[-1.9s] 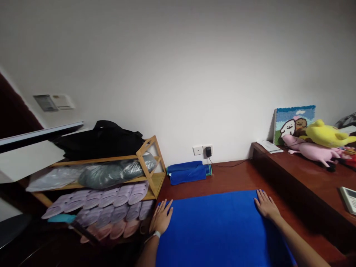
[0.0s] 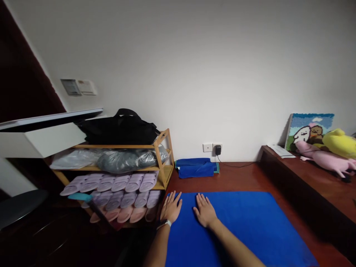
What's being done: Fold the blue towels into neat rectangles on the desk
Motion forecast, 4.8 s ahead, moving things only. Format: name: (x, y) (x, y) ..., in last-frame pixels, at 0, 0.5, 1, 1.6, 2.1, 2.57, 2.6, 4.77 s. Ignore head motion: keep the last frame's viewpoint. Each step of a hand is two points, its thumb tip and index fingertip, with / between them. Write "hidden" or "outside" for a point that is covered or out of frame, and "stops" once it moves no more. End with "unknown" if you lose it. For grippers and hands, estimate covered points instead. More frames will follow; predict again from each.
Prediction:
left hand: (181, 200)/(181, 192) (180, 199)/(180, 192) (171, 211)/(173, 205) (178, 238)/(177, 222) (176, 238)/(176, 221) (164, 239)/(164, 226) (164, 241)/(164, 227) (302, 257)/(306, 252)
right hand: (196, 206)/(199, 195) (257, 200)/(258, 194) (242, 218)/(241, 204) (222, 237)/(225, 220) (283, 234)/(280, 221) (280, 235)/(279, 223) (276, 234)/(276, 222) (273, 190)/(271, 193)

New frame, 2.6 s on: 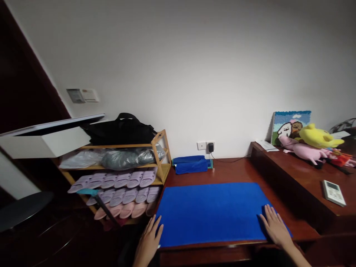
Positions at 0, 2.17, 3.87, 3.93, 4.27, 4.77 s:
blue towel: (215, 212) (218, 209) (176, 220) (174, 220) (173, 218) (170, 205)
left hand: (161, 225)/(161, 215) (278, 233)/(282, 229) (148, 244)/(149, 251) (147, 243)/(149, 250) (141, 235)/(142, 242) (138, 195)/(135, 196)
right hand: (258, 216)/(259, 207) (257, 180)/(256, 183) (168, 193)/(165, 193) (168, 191)/(165, 191) (171, 182)/(170, 182) (211, 164)/(210, 161)

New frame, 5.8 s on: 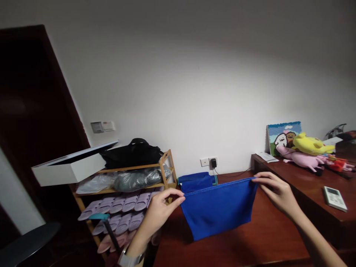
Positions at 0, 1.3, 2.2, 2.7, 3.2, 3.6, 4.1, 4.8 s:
blue towel: (219, 208) (221, 226) (217, 226) stops
left hand: (183, 196)/(182, 197) (217, 210)/(217, 202) (210, 218)/(207, 207) (228, 208)/(226, 201) (199, 209)/(196, 202) (200, 207)/(197, 201) (220, 209)/(217, 201) (199, 210)/(196, 202)
right hand: (260, 183)/(253, 182) (220, 220)/(221, 210) (230, 204)/(231, 198) (230, 206)/(232, 198) stops

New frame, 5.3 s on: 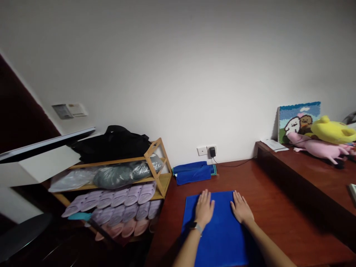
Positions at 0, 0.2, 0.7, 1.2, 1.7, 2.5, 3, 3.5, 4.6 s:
left hand: (213, 201)/(210, 192) (231, 204)/(229, 196) (207, 201)/(204, 193) (199, 201)/(197, 193) (199, 201)/(197, 193) (232, 201)/(230, 193) (197, 203)/(192, 196) (196, 206)/(190, 198) (199, 203)/(195, 195)

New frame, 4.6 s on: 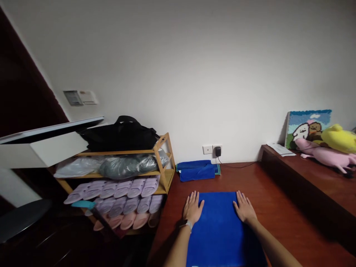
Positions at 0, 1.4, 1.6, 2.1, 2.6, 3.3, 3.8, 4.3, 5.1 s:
left hand: (203, 200)/(198, 191) (205, 213)/(198, 203) (203, 215)/(196, 203) (206, 212)/(199, 201) (238, 228)/(233, 213) (201, 233)/(193, 218) (249, 238)/(244, 220) (196, 247)/(191, 229) (193, 252)/(189, 232)
right hand: (234, 200)/(237, 192) (238, 209)/(240, 199) (239, 210)/(241, 200) (240, 218)/(241, 207) (241, 218)/(241, 206) (245, 235)/(246, 221) (246, 236)/(245, 220) (245, 235)/(246, 220) (250, 250)/(250, 233)

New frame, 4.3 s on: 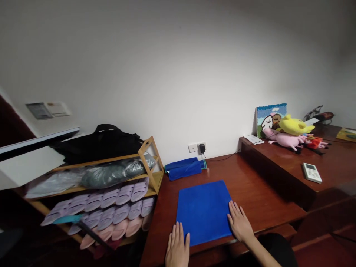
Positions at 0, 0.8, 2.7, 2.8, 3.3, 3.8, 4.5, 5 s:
left hand: (187, 234)/(182, 221) (184, 239)/(180, 224) (188, 233)/(183, 220) (197, 225)/(194, 211) (211, 209)/(207, 199) (185, 211)/(179, 204) (183, 212)/(178, 203) (204, 202)/(201, 194)
right hand: (227, 214)/(228, 203) (231, 225)/(232, 212) (226, 208)/(227, 198) (226, 208)/(227, 198) (227, 208)/(227, 198) (226, 206)/(227, 197) (222, 199)/(223, 191) (223, 200)/(224, 191)

